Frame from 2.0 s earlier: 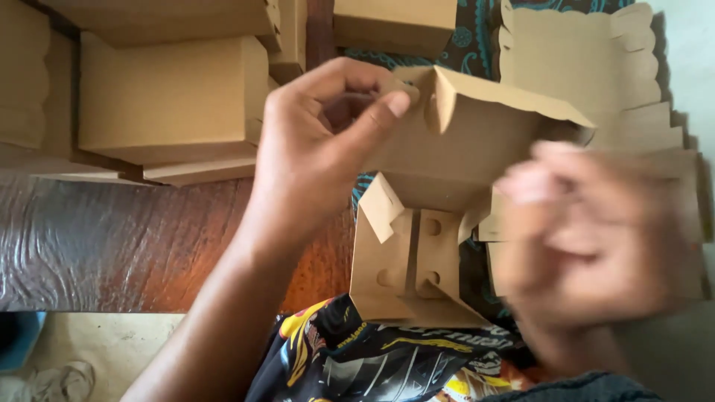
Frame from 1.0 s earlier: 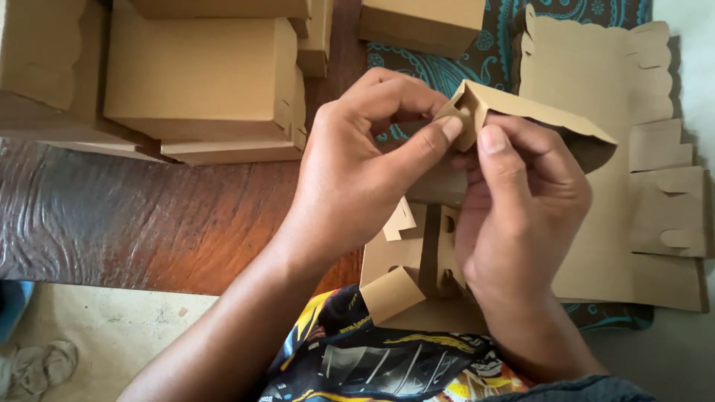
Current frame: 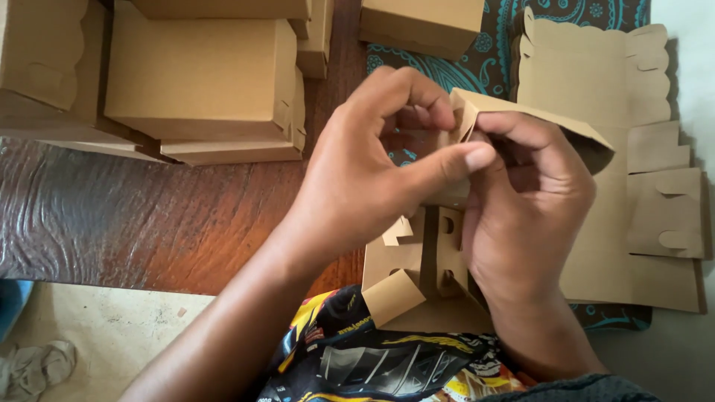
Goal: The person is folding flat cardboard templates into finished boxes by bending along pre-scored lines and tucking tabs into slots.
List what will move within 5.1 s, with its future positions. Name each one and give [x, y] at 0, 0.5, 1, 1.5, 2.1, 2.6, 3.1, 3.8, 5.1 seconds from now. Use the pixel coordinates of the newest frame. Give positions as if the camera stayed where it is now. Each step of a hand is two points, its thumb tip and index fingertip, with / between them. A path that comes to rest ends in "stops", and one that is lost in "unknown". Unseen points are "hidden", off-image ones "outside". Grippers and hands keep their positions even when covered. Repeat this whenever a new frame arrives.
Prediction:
brown cardboard box with scalloped lid: [452, 195] [440, 199] [435, 206] [432, 204] [425, 202] [428, 204] [436, 202] [443, 199] [441, 194]
left hand: [480, 147]/[447, 135] [400, 120]/[402, 91] [464, 166]/[473, 147] [458, 175]/[474, 175] [445, 174]/[458, 188] [436, 171]/[450, 180] [483, 197]/[478, 204] [483, 209]/[486, 204] [478, 211]/[494, 207]
right hand: [469, 140]/[483, 124] [495, 169]/[513, 121] [551, 205]/[564, 176] [428, 226]/[472, 203] [474, 222]/[467, 207] [505, 211]/[483, 205] [499, 213]/[487, 206] [502, 208]/[508, 199] [500, 200]/[514, 198]

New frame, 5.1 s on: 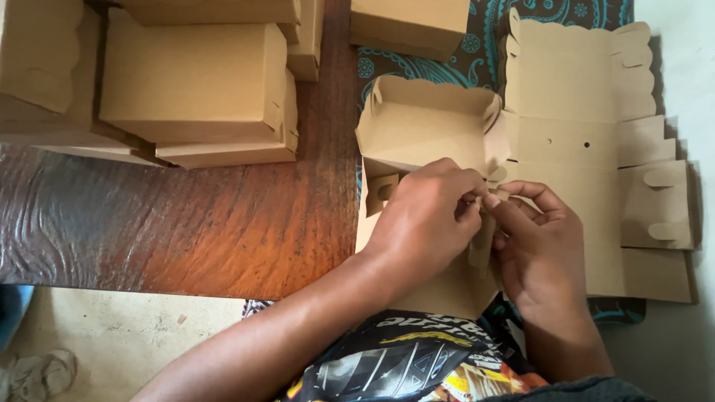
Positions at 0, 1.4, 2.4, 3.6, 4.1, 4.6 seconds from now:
brown cardboard box with scalloped lid: [430, 190] [449, 180] [440, 195] [442, 191] [436, 187] [437, 181]
left hand: [467, 206]/[483, 202] [376, 205]/[360, 181] [354, 174]/[363, 169] [341, 195]/[343, 165] [357, 180]/[358, 180] [364, 165]/[369, 177]
right hand: [489, 196]/[503, 193] [518, 193]/[531, 166] [376, 260]/[359, 213] [384, 240]/[387, 174] [372, 235]/[374, 176] [385, 211]/[381, 169]

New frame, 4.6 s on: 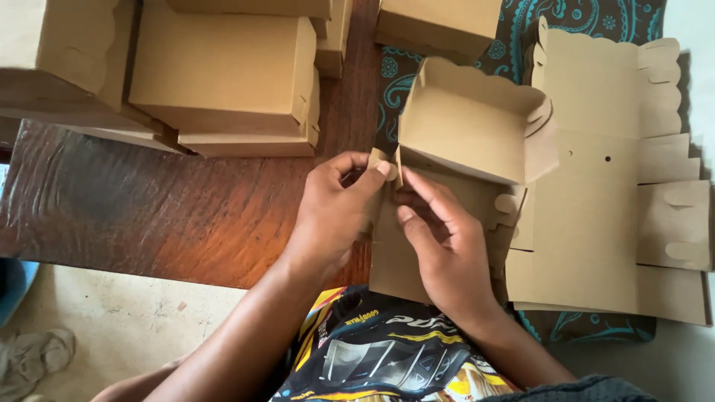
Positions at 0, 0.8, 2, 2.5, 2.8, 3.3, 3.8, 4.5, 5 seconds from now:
brown cardboard box with scalloped lid: [458, 184] [459, 185] [456, 182] [455, 183] [455, 183] [455, 183] [459, 176] [458, 170] [454, 170]
left hand: [385, 164]/[389, 176] [383, 164]/[384, 174] [381, 163]/[383, 175] [381, 162]/[383, 174] [380, 163]/[384, 175] [380, 163]/[384, 173] [373, 154]/[377, 168] [387, 155]/[386, 167] [388, 162]/[380, 169]
right hand: [404, 212]/[402, 169] [388, 223]/[395, 166] [395, 223]/[402, 165] [398, 219]/[401, 166] [398, 220]/[401, 167] [398, 219]/[403, 167] [395, 225]/[398, 169] [391, 225]/[394, 167] [387, 239]/[395, 168]

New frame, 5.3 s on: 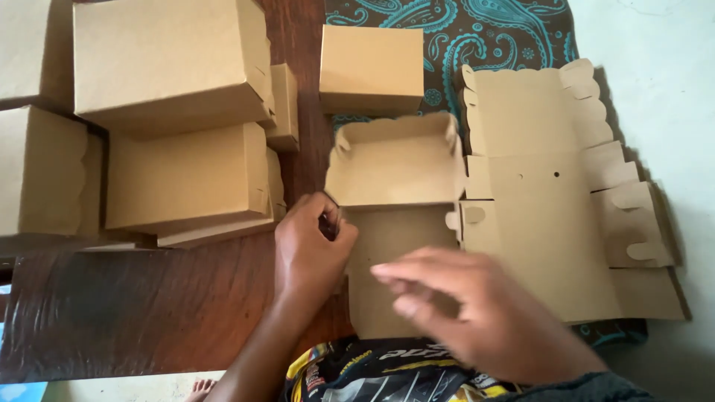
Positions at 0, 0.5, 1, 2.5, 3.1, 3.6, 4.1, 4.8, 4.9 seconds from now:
brown cardboard box with scalloped lid: [397, 214] [399, 186] [389, 193] [388, 183] [391, 182] [390, 179] [383, 176] [393, 178] [394, 176]
left hand: [340, 227]/[333, 234] [344, 195]/[337, 190] [474, 337]/[463, 283] [444, 271]/[442, 238] [442, 264]/[441, 231] [445, 259]/[445, 227] [440, 260]/[441, 227] [332, 254]/[323, 253] [330, 250]/[320, 250]
right hand: [400, 306]/[376, 271] [458, 263]/[456, 211] [464, 260]/[466, 243] [454, 240]/[461, 222] [453, 237]/[459, 225] [449, 237]/[455, 223] [442, 238]/[449, 221] [410, 254]/[416, 235] [355, 294]/[367, 261]

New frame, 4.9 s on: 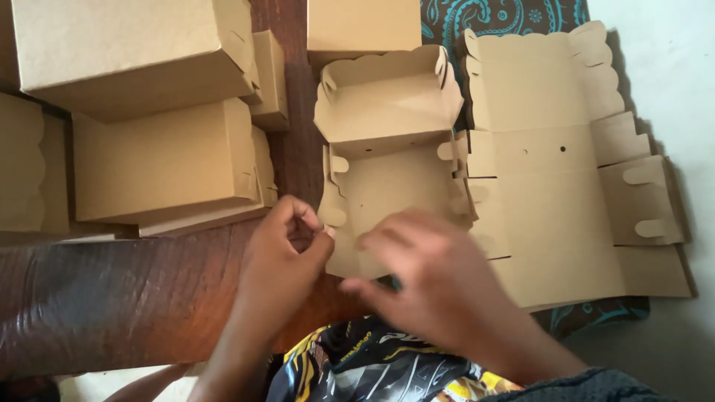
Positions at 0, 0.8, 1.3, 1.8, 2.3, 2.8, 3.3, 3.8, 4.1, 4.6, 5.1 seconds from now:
brown cardboard box with scalloped lid: [393, 154] [398, 148] [395, 147] [398, 148] [400, 147] [397, 149] [404, 146] [416, 173] [418, 185] [415, 191] [411, 195]
left hand: [326, 235]/[315, 235] [333, 213]/[338, 222] [342, 216]/[348, 222] [338, 213]/[345, 216] [351, 216]/[348, 216] [341, 228]/[333, 220] [348, 220]/[339, 210] [323, 178]/[332, 127] [328, 211]/[348, 148] [362, 247]/[358, 179] [369, 257]/[364, 191]
right hand: [354, 281]/[366, 247] [363, 227]/[359, 208] [358, 220]/[358, 216] [357, 219]/[354, 192] [355, 216]/[348, 206] [480, 100]/[494, 69] [477, 107]/[494, 34] [495, 185]/[481, 133] [503, 197]/[491, 144] [475, 237]/[468, 196] [459, 247]/[469, 215]

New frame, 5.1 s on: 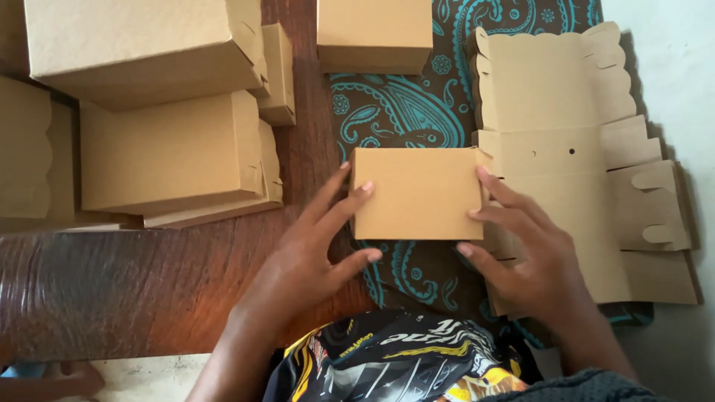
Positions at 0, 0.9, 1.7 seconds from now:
brown cardboard box with scalloped lid: [418, 193] [483, 36] [386, 19]
left hand: [373, 255]/[370, 188] [378, 241]/[376, 192] [390, 217]/[402, 201]
right hand: [464, 247]/[475, 215] [545, 82]/[590, 13] [441, 194]/[466, 140]

